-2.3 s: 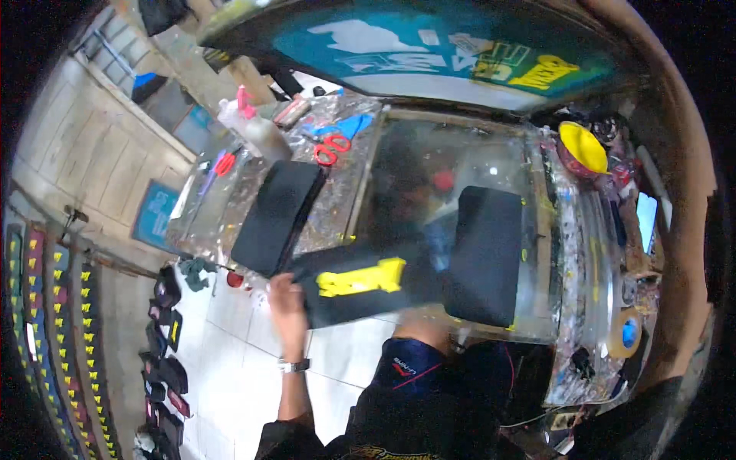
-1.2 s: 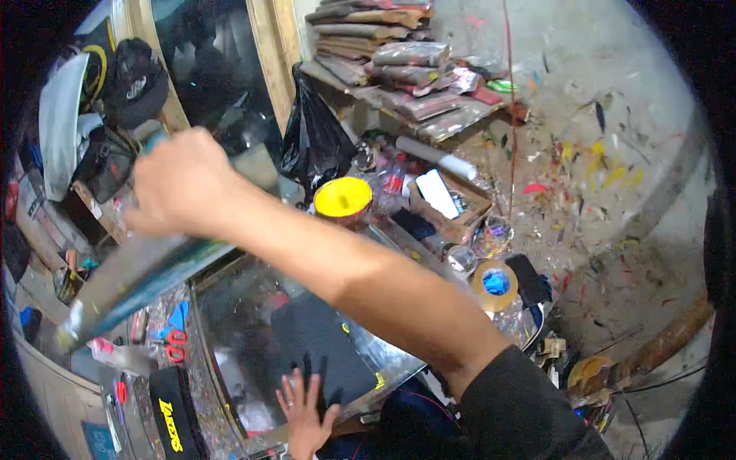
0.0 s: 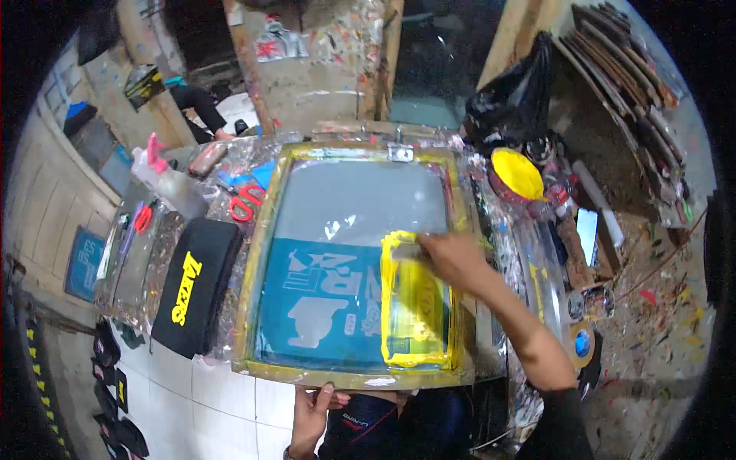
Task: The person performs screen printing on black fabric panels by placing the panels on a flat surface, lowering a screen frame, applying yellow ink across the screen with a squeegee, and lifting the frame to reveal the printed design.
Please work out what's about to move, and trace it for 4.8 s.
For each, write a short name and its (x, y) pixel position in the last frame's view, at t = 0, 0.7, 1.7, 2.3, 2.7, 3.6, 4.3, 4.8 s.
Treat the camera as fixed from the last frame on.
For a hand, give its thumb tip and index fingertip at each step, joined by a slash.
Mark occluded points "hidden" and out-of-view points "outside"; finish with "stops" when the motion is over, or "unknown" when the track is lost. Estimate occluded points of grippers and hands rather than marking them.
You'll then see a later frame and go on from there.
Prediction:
wooden screen printing frame: (357, 264) (358, 261) (359, 77) (359, 92) (357, 170) (356, 261) stops
small squeegee: (416, 250) (421, 361) hidden hidden hidden (403, 338) (427, 313) (416, 251)
black fabric panel: hidden hidden (337, 347) (158, 273) (153, 301) stops
left hand: (326, 385)/(320, 379) (316, 384)/(314, 384) (277, 337)/(274, 323) (162, 305)/(144, 293) (407, 370)/(408, 337) (321, 376)/(314, 363) (334, 386)/(323, 381) (335, 395)/(330, 394)
right hand: (418, 260)/(422, 246) (411, 379)/(429, 351) outside outside/(491, 0) unknown

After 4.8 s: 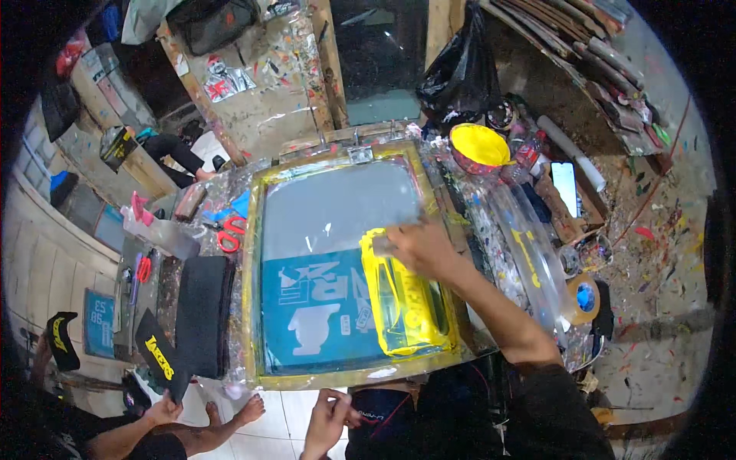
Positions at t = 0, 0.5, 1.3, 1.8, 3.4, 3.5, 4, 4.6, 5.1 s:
wooden screen printing frame: (343, 264) (347, 261) (347, 261) (347, 261) (269, 111) (273, 110) (278, 111) (283, 93) (283, 93)
small squeegee: (393, 244) (402, 348) (399, 241) (415, 345) (470, 28) (473, 30) (467, 26) hidden hidden
black fabric panel: hidden hidden hidden hidden hidden hidden (219, 291) (296, 306) (406, 305)
left hand: (347, 393)/(343, 393) (405, 284)/(398, 258) (363, 363)/(337, 324) (342, 383)/(322, 351) (147, 359)/(142, 358) (140, 362)/(135, 361) (219, 319)/(205, 312) (302, 336)/(303, 322) (396, 369)/(365, 332)
right hand: (398, 251)/(398, 238) (413, 350)/(412, 342) (398, 261)/(396, 244) (417, 356)/(421, 340) (318, 1)/(363, 0) (320, 1)/(364, 1) (327, 1)/outside outside unknown

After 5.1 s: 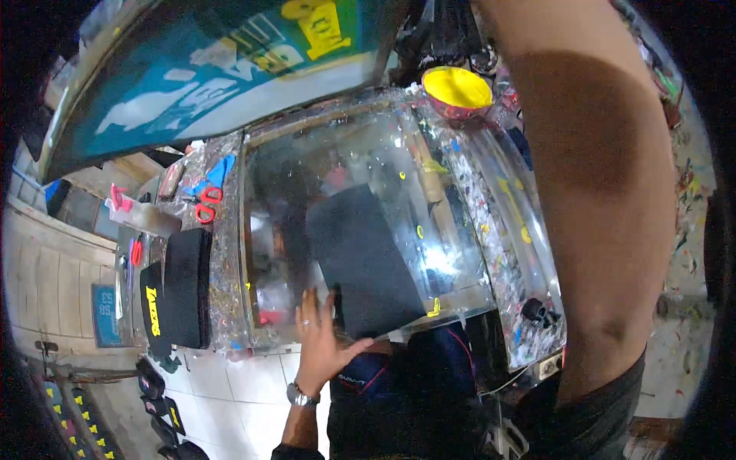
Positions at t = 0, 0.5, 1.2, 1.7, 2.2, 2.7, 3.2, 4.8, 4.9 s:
wooden screen printing frame: (229, 61) (230, 61) (163, 180) (306, 225) (324, 225) (327, 226) (325, 224) (235, 81) (244, 67)
small squeegee: hidden hidden hidden (339, 292) (362, 233) (372, 285) (370, 232) hidden hidden
black fabric panel: (366, 262) (382, 251) (170, 294) stops
black fabric panel: hidden hidden hidden hidden hidden hidden hidden (346, 255) (363, 248)
left hand: (368, 331)/(332, 292) (377, 326)/(355, 278) (222, 308)/(185, 273) (283, 342)/(294, 343) (306, 346)/(308, 351) (310, 347)/(309, 346) (306, 347)/(307, 347) (251, 312)/(220, 292) (372, 318)/(360, 279)

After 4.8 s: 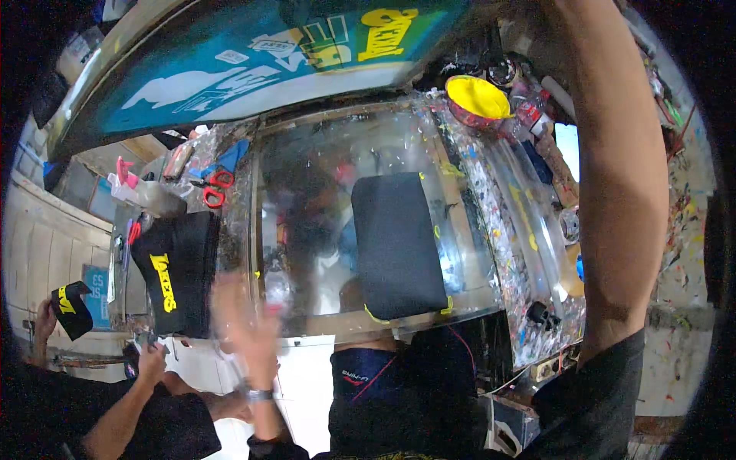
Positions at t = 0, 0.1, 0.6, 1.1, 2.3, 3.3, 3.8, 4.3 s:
wooden screen printing frame: (265, 63) (277, 41) (242, 29) (315, 217) (322, 214) (241, 35) (251, 58) hidden
small squeegee: hidden hidden hidden (387, 279) (395, 304) hidden hidden hidden
black fabric panel: (398, 245) (406, 241) (402, 246) hidden hidden (218, 278) (151, 285) (151, 285)
black fabric panel: hidden hidden hidden hidden hidden (388, 246) (388, 246) (406, 242)
left hand: (260, 303)/(229, 280) (385, 314)/(375, 275) (397, 320)/(387, 280) (311, 335)/(300, 326) (305, 346)/(300, 344) (186, 331)/(171, 323) (316, 310)/(298, 280) (394, 315)/(391, 280)
right hand: outside outside outside (390, 295)/(396, 282) (395, 316)/(410, 293) outside outside unknown

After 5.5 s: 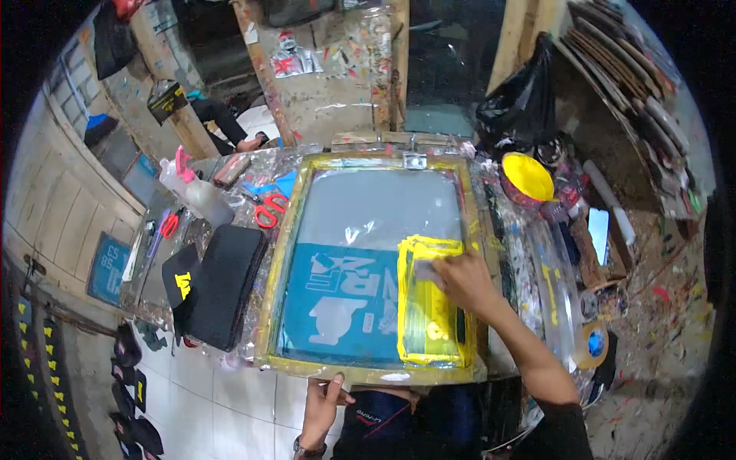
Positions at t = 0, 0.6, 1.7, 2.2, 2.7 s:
wooden screen printing frame: (374, 264) (379, 265) (363, 102) (369, 71) (372, 53)
small squeegee: (432, 270) (431, 355) hidden hidden hidden
black fabric panel: hidden hidden (378, 323) (247, 297) (174, 298)
left hand: (339, 376)/(332, 378) (337, 375)/(338, 382) (317, 339)/(310, 330) (207, 344)/(205, 343) (246, 298)/(228, 286)
right hand: (440, 277)/(440, 266) (439, 358)/(440, 350) outside/(481, 11) unknown

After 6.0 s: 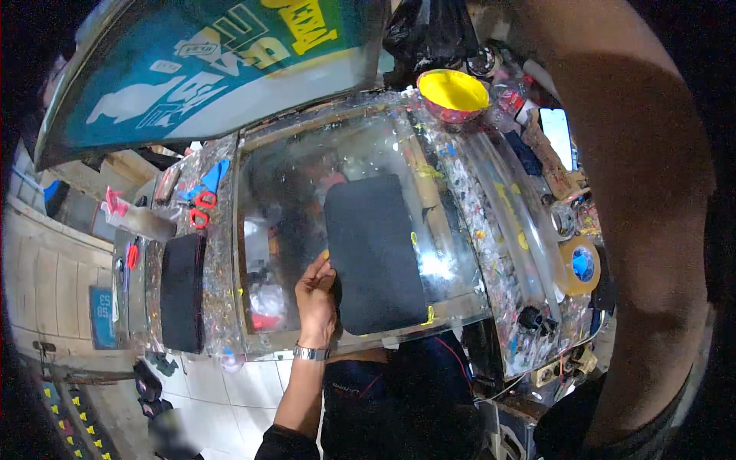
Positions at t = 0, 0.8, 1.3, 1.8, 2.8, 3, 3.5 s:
wooden screen printing frame: hidden hidden (209, 59) (197, 210) (306, 234) (301, 226) (229, 219)
small squeegee: hidden hidden hidden (267, 102) (363, 272) (375, 319) (294, 213)
black fabric panel: (375, 255) (381, 253) (378, 252) (352, 306) stops
left hand: (333, 270)/(327, 252) (362, 323)/(348, 286) (378, 334)/(377, 300) (235, 308)/(202, 275) (301, 354)/(301, 352) (299, 350)/(297, 344) (241, 329)/(216, 309)

